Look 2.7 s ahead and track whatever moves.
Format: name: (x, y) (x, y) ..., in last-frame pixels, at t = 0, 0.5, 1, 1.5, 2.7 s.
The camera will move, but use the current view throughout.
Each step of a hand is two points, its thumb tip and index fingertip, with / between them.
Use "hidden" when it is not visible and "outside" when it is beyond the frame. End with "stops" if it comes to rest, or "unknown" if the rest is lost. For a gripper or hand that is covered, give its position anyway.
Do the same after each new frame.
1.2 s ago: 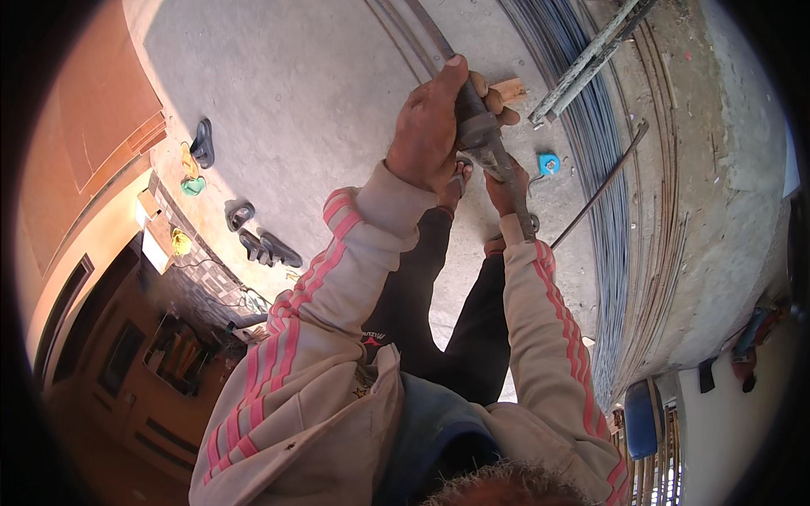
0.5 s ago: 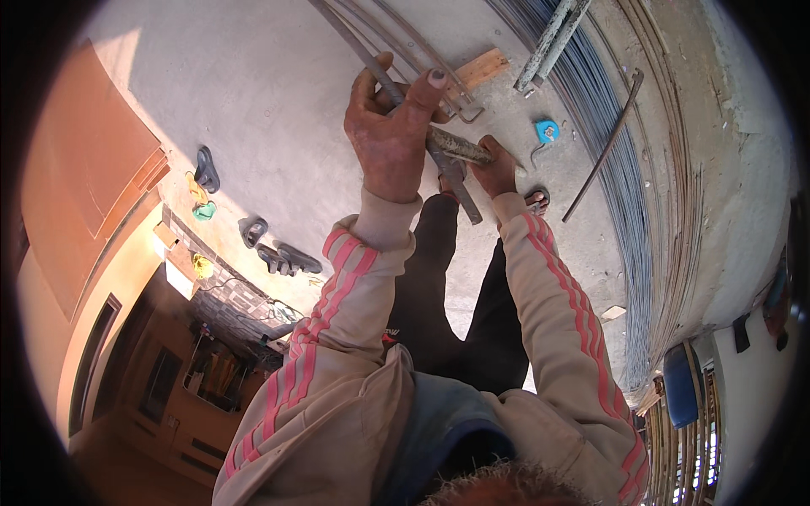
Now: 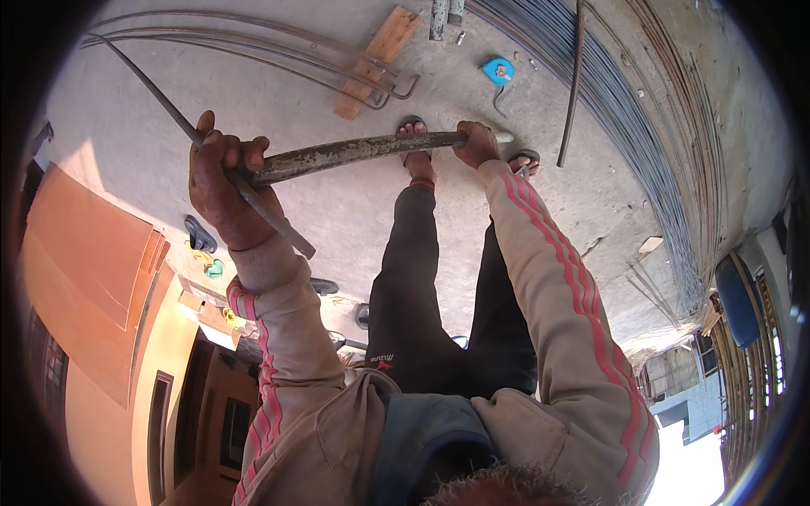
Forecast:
worn gray metal pipe: (367, 148) (383, 137) (426, 132) (430, 138) (425, 153)
long steel rebar rod: (185, 124) (202, 99) (193, 69) (183, 62) (207, 74)
rusty rebar bending lever: (576, 78) (576, 78) (576, 78) (581, 57) (699, 55)
left hand: (208, 131)/(217, 113) (228, 107)/(235, 90) (225, 110)/(234, 90) (208, 120)/(223, 99) (254, 57)/(283, 57)
right hand: (456, 138)/(459, 138) (465, 139)/(469, 138) (532, 130)/(540, 119) (553, 134)/(560, 137) (724, 51)/(715, 48)

